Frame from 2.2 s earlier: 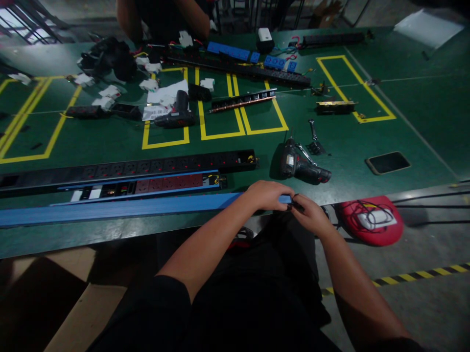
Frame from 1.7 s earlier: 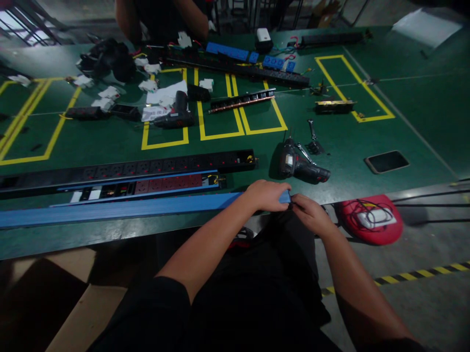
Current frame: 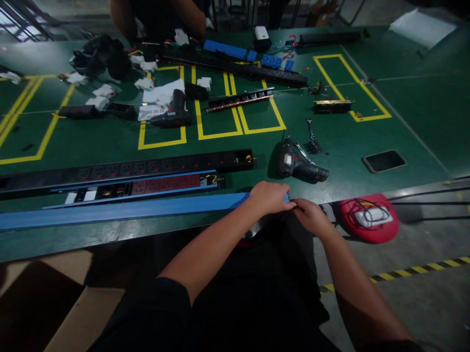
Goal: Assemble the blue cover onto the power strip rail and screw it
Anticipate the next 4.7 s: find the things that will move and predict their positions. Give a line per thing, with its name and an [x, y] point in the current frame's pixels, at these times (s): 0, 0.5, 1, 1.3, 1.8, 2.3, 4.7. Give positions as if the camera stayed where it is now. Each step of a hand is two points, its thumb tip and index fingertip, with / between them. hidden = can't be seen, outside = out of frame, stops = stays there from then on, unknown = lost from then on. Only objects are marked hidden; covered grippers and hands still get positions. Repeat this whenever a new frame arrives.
right hand: [294, 208]/[288, 209] [296, 209]/[292, 211] [296, 209]/[290, 209] [304, 203]/[296, 200] [317, 186]/[312, 184] [321, 177]/[319, 178] unknown

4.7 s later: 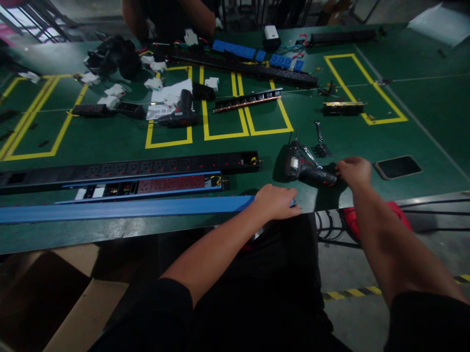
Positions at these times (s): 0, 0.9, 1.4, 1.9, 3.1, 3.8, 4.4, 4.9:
black cordless drill: [305, 169] [305, 169] [305, 169] [299, 165] [297, 174] stops

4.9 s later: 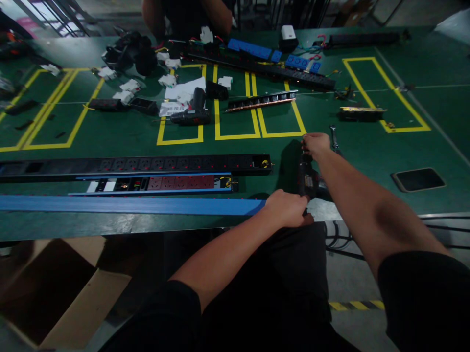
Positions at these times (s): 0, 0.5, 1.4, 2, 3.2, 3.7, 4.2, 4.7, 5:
right hand: [300, 135]/[302, 136] [301, 136]/[302, 136] [301, 138]/[300, 139] [300, 137]/[299, 139] [316, 154]/[313, 149] [321, 193]/[319, 172] [321, 193]/[319, 176] stops

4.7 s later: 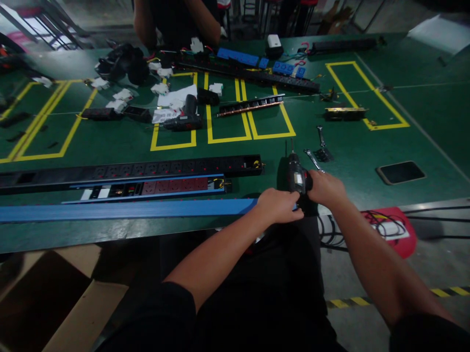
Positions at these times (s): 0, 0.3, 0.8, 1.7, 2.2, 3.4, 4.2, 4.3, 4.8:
black cordless drill: [300, 179] [300, 178] [303, 178] [337, 186] [354, 193] [378, 219] [386, 227] stops
right hand: [310, 186]/[309, 178] [310, 187]/[309, 176] [310, 186]/[311, 179] [325, 199]/[329, 192] [332, 200]/[328, 197] [369, 228]/[353, 224] [387, 241]/[362, 232] stops

